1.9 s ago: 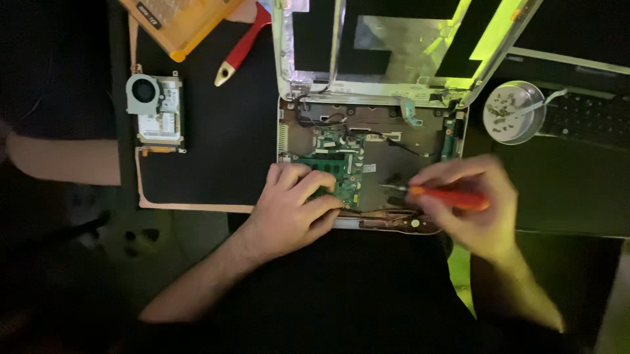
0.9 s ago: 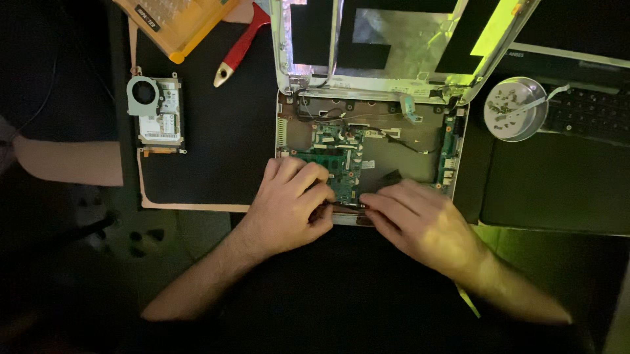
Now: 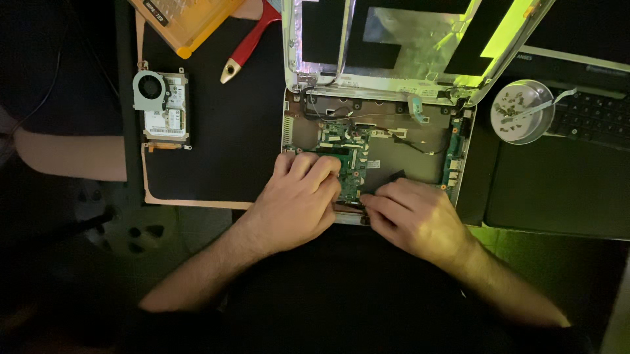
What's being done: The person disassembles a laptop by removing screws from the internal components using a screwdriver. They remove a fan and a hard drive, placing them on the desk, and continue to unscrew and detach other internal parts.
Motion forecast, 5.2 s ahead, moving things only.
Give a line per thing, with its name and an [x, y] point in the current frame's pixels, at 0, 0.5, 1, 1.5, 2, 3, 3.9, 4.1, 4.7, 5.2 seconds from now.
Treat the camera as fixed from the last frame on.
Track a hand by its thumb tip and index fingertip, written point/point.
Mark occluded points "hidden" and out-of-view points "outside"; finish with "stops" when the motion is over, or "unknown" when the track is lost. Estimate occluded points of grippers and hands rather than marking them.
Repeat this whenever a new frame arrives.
orange-red screwdriver: hidden hidden hidden [487, 207] [497, 215] [483, 210] stops
left hand: [327, 203]/[324, 198] [327, 203]/[330, 189] [337, 209]/[332, 198] [342, 201]/[343, 191] [426, 198]/[428, 188] [438, 194]/[429, 190] [433, 195]/[428, 191] [433, 192]/[427, 191] [433, 193]/[427, 196] [436, 188]/[426, 193]
right hand: [368, 201]/[368, 203] [366, 205]/[368, 206] [366, 207]/[366, 204] [468, 199]/[472, 196] [467, 208]/[472, 205] [468, 198]/[472, 206] stops

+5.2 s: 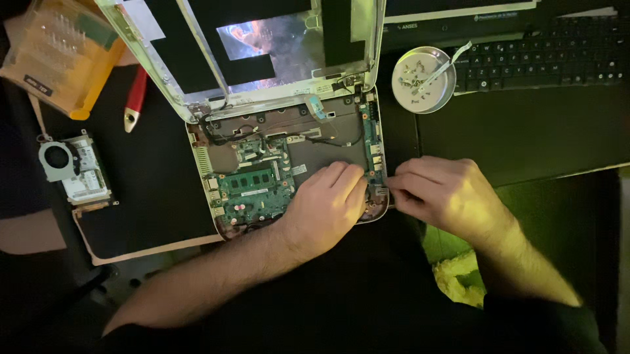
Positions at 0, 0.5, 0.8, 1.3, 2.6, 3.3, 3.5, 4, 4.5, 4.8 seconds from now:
orange-red screwdriver: [407, 191] [406, 191] [406, 191] [415, 189] [392, 216] [407, 164] stops
thin black cable with connectors: hidden hidden hidden hidden [307, 210] [135, 172] [127, 174] [135, 173] [117, 173] [126, 173]
left hand: [360, 181]/[355, 187] [363, 185]/[355, 190] [360, 184]/[356, 190] [350, 192]/[348, 195] [257, 215]/[263, 219] [120, 209]/[115, 207] [121, 209]/[113, 208] [132, 211]/[122, 216] [109, 214]/[107, 225] [120, 213]/[117, 224]
right hand: [393, 182]/[397, 190] [392, 182]/[395, 187] [392, 185]/[392, 187] [397, 185]/[396, 183] [357, 197]/[367, 185] [392, 139]/[396, 130] [396, 140]/[398, 132] [391, 145]/[390, 144] [398, 143]/[391, 143] [397, 142]/[392, 140]

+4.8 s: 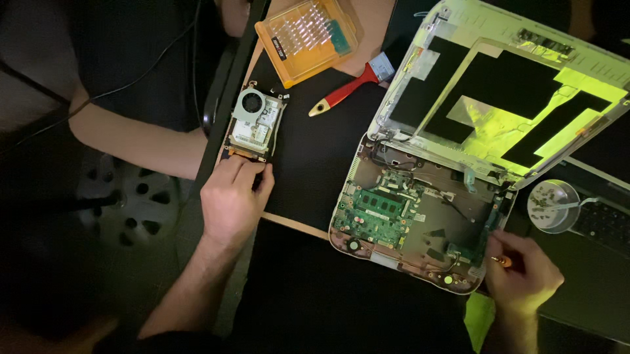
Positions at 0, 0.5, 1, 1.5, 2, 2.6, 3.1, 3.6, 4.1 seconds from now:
orange-red screwdriver: [504, 262] [502, 263] [504, 265] [500, 268] [537, 256] [534, 250] [494, 259] [484, 273] [478, 272]
left hand: [265, 165]/[261, 172] [270, 162]/[261, 166] [375, 191]/[378, 183] [403, 179]/[395, 186] [385, 183]/[385, 182] [350, 167]/[361, 159] [441, 250]/[443, 247] [451, 250]/[448, 254] [451, 250]/[447, 254]
right hand: [500, 238]/[499, 235] [497, 239]/[494, 239] [496, 239]/[497, 238] [495, 243]/[493, 240] [518, 244]/[529, 235] [520, 238]/[514, 235] [480, 254]/[488, 239] [471, 266]/[474, 264] [465, 263]/[470, 262]

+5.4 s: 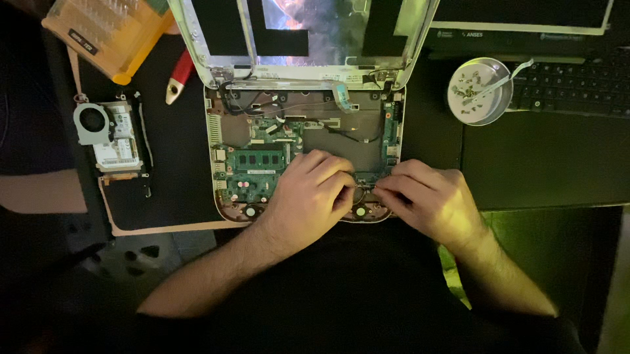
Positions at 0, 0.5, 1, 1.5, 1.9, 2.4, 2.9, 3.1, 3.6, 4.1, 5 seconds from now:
left hand: [351, 182]/[349, 185] [354, 180]/[349, 185] [358, 179]/[355, 187] [348, 187]/[343, 192] [348, 182]/[343, 192] [353, 186]/[349, 189] [348, 187]/[340, 192] [350, 186]/[343, 188] [362, 180]/[357, 180] stops
right hand: [380, 188]/[383, 186] [379, 186]/[381, 187] [378, 186]/[380, 186] [386, 187]/[389, 184] [387, 187]/[389, 182] [386, 188]/[389, 182] [387, 186]/[390, 182] [387, 185]/[389, 181] [393, 180]/[395, 181] [387, 183]/[391, 186] [386, 182]/[390, 185]

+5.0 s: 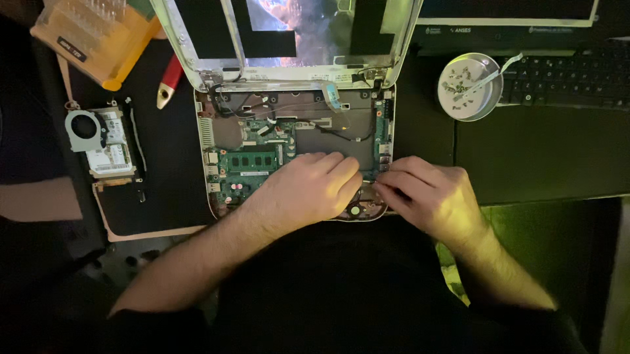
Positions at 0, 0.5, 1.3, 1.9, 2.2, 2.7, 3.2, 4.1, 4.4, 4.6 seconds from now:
orange-red screwdriver: [394, 188] [395, 188] [404, 185] [404, 188] [401, 188] hidden hidden [419, 195] [395, 197] [393, 195]
left hand: [353, 176]/[347, 177] [352, 178]/[349, 177] [357, 177]/[344, 187] [352, 179]/[346, 186] [353, 180]/[350, 182] [352, 185]/[343, 192] [342, 187]/[333, 192] [345, 188]/[345, 178] stops
right hand: [379, 180]/[383, 183] [381, 181]/[383, 183] [385, 178]/[388, 176] [385, 181]/[388, 182] [388, 177]/[391, 180] [380, 185]/[383, 187] [377, 195]/[383, 196] [395, 202]/[407, 179] [372, 197]/[395, 182] [373, 194]/[383, 183]

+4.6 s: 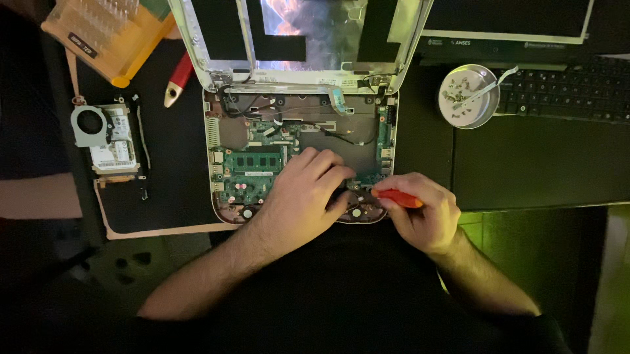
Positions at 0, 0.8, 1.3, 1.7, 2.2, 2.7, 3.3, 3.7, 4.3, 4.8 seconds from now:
orange-red screwdriver: [394, 198] [380, 198] [387, 195] [384, 193] [382, 192] [384, 193] [382, 187] [388, 180] [383, 186] [384, 189]
right hand: [375, 197]/[384, 186] [382, 208]/[383, 172] [408, 196]/[382, 164] [385, 220]/[381, 181] [402, 191]/[381, 188] [380, 220]/[385, 176] [402, 195]/[373, 165] [410, 182]/[385, 161] [406, 192]/[372, 170] [388, 209]/[376, 156]

